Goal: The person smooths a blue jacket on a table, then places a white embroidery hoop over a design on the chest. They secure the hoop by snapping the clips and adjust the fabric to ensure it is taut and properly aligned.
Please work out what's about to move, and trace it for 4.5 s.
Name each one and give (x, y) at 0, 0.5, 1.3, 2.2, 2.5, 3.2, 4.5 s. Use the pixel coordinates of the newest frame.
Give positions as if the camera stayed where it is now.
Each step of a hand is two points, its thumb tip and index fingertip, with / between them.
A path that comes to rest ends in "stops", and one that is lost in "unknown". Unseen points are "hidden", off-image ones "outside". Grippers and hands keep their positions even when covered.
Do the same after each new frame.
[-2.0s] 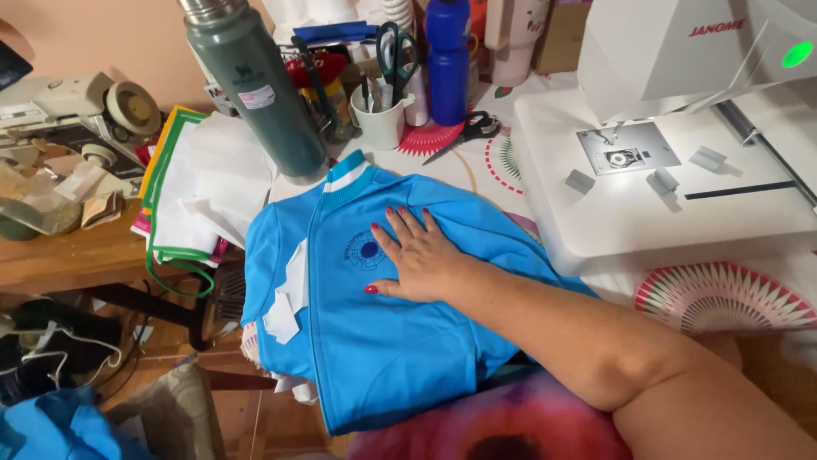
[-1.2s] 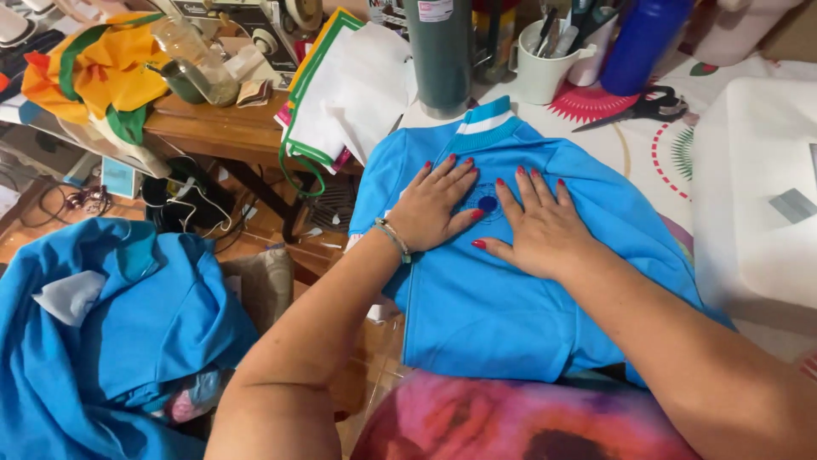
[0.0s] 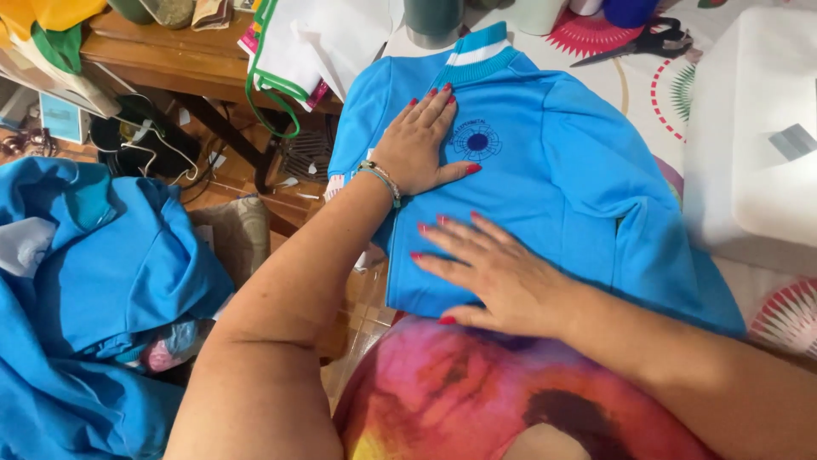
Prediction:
blue jacket with embroidered chest emblem: (492, 204) (499, 205) (509, 188) (519, 196) (515, 191) (511, 196) (516, 199)
left hand: (476, 170)/(457, 101) (481, 169)/(455, 102) (498, 153)/(477, 85) (493, 153)/(476, 86) stops
right hand: (443, 323)/(414, 266) (464, 297)/(417, 270) (499, 238)/(480, 197) (431, 301)/(411, 291) (420, 290)/(412, 278) (421, 283)/(441, 255) (439, 258)/(446, 252)

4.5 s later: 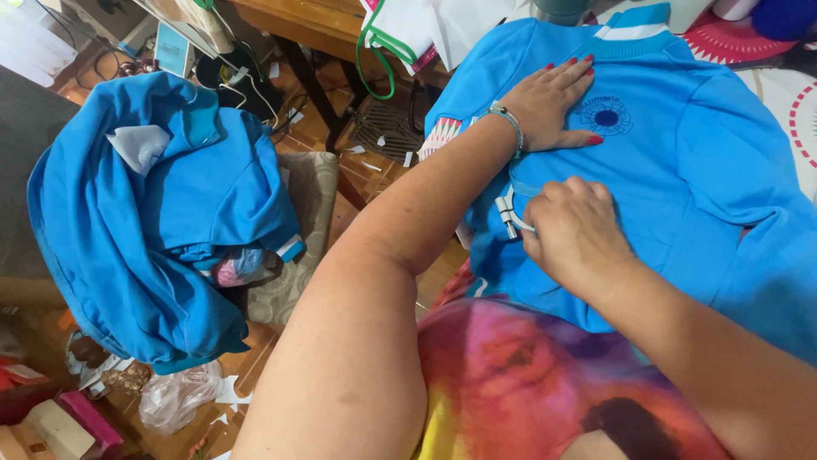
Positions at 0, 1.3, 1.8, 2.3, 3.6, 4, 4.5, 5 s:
blue jacket with embroidered chest emblem: (619, 192) (614, 175) (597, 187) (595, 190) (590, 185) stops
right hand: (526, 232)/(535, 228) (477, 264)/(472, 258) unknown

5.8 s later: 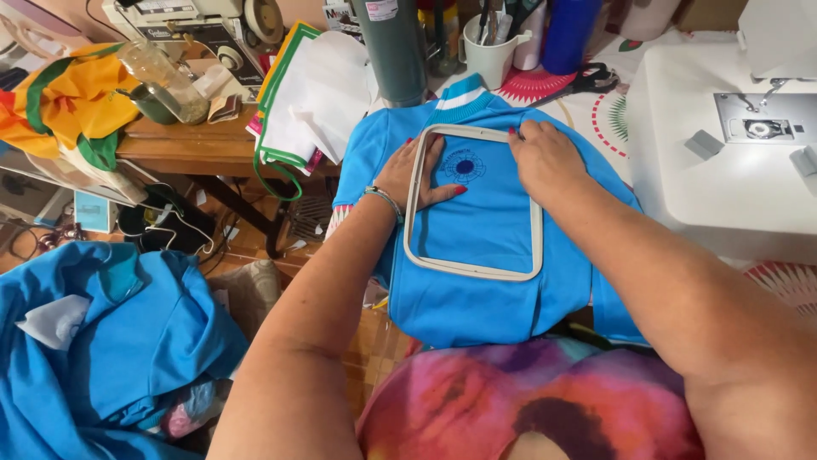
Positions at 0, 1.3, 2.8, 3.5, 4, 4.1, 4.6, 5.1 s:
left hand: (464, 193)/(443, 137) (429, 145)/(442, 134) (430, 137)/(440, 127) (432, 143)/(440, 130) (430, 148)/(433, 135) (430, 144)/(436, 128) (445, 146)/(464, 134) (447, 145)/(463, 137)
right hand: (521, 146)/(511, 139) (529, 143)/(528, 152) (517, 175)/(526, 140) (512, 175)/(521, 140) (501, 179)/(513, 143) (495, 182)/(510, 145) (503, 179)/(523, 147) (497, 193)/(510, 153)

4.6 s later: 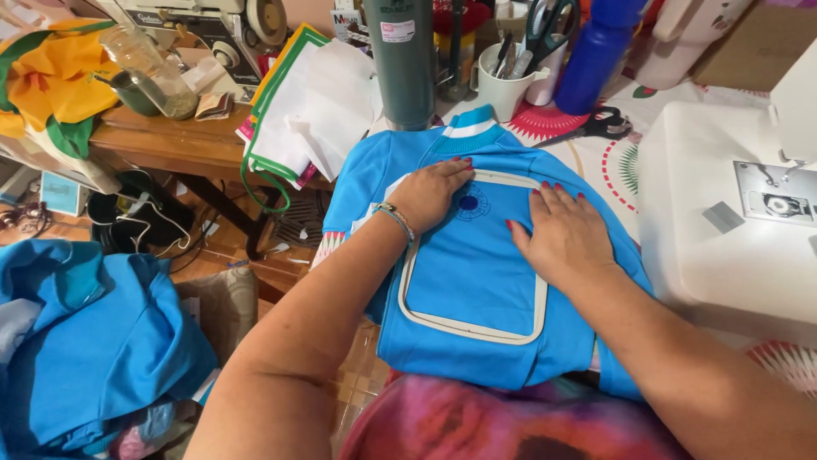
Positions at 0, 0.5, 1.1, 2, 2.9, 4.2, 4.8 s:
blue jacket with embroidered chest emblem: (483, 256) (483, 256) (483, 256) (481, 254) (503, 248) (476, 247) (475, 256)
white inner embroidery hoop: (475, 256) (472, 249) (476, 247) (476, 247) (496, 244) (467, 242) (464, 245)
left hand: (452, 181)/(473, 170) (454, 179)/(472, 172) (457, 183)/(474, 171) (470, 343)/(494, 269) (490, 336)/(511, 291) (469, 216)/(445, 169) (473, 222)/(445, 180)
right hand: (511, 225)/(534, 192) (504, 241)/(521, 197) (465, 302)/(450, 257) (491, 258)/(472, 214) (493, 263)/(474, 229) (498, 237)/(482, 196) (469, 125)/(480, 112)

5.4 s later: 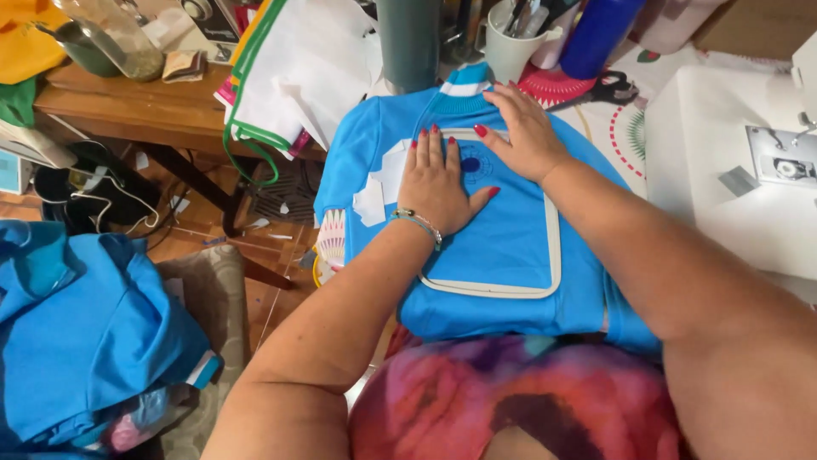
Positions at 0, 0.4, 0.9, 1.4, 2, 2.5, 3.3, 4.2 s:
gray hoop clip: (738, 181) (738, 181) (738, 181) (738, 181) (738, 181) (738, 181) (738, 181) (710, 168)
left hand: (499, 186)/(455, 138) (497, 186)/(458, 138) (484, 189)/(459, 141) (492, 187)/(454, 138) (469, 175)/(447, 140) (441, 166)/(431, 130) (415, 194)/(413, 188) (414, 170)/(408, 186)
right hand: (479, 129)/(484, 93) (481, 203)/(479, 153) (498, 259)/(474, 209) (498, 209)/(488, 164) (477, 178)/(470, 136) (475, 200)/(463, 155) (485, 191)/(474, 159) (706, 174)/(702, 150)

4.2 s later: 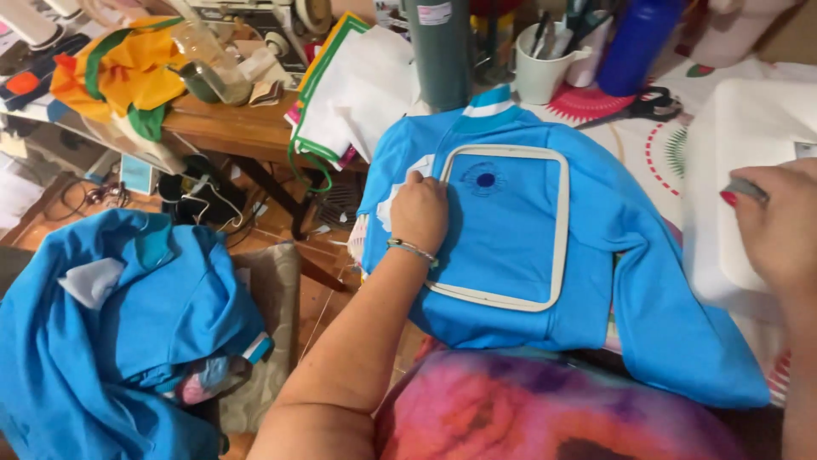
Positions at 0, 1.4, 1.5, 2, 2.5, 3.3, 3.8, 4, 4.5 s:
gray hoop clip: (746, 189) (436, 179) (437, 181) (444, 171) stops
left hand: (439, 182)/(434, 197) (441, 191)/(433, 182) (441, 190)/(433, 181) (442, 189)/(434, 183) (443, 190)/(429, 165) (580, 225)/(578, 158) (577, 225)/(576, 161) (575, 226)/(574, 162) (572, 228)/(570, 166)
right hand: (740, 196)/(736, 171) (452, 164)/(428, 168) (451, 165)/(429, 169) (473, 142)/(440, 126) (595, 210)/(589, 195) (586, 198)/(615, 161) (622, 171)/(623, 156) (627, 163)/(632, 156) (589, 145)/(602, 131)

